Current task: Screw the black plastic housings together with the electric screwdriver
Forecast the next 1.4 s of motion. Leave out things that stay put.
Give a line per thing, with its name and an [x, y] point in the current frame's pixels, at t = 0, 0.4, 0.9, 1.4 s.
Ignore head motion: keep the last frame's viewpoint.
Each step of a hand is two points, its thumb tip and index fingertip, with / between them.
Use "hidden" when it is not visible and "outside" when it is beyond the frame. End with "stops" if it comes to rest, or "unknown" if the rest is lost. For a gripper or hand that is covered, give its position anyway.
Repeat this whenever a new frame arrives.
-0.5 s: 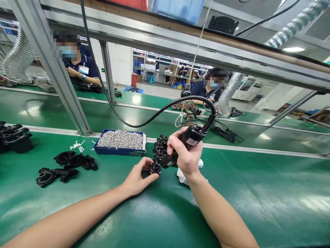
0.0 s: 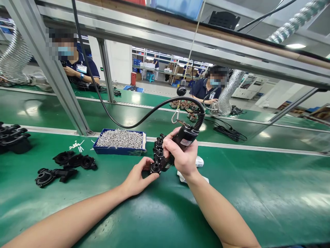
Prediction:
black electric screwdriver: [179, 143] [180, 144] [177, 143] [174, 146]
right hand: [166, 139]/[173, 137] [165, 139]/[173, 138] [162, 142]/[168, 141] [157, 144]/[165, 146]

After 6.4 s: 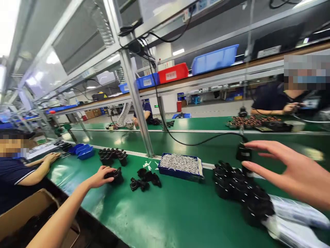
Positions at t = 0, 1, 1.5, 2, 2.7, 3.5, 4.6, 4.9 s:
group of three black plastic housings: [114, 176] [201, 207] stops
left hand: [113, 179]/[116, 172] [192, 211]/[207, 194] [185, 187]/[189, 183] [191, 169]/[190, 167] [208, 159]/[201, 158] [211, 172]/[206, 171] [201, 194]/[207, 203] [202, 197]/[205, 203]

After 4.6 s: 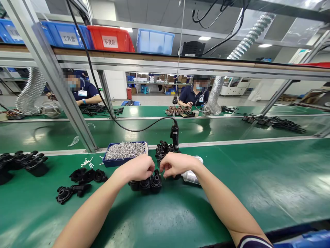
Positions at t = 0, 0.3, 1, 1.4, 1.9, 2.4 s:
right hand: [165, 178]/[162, 176] [163, 184]/[159, 178] [161, 185]/[156, 177] [160, 176]/[163, 175] unknown

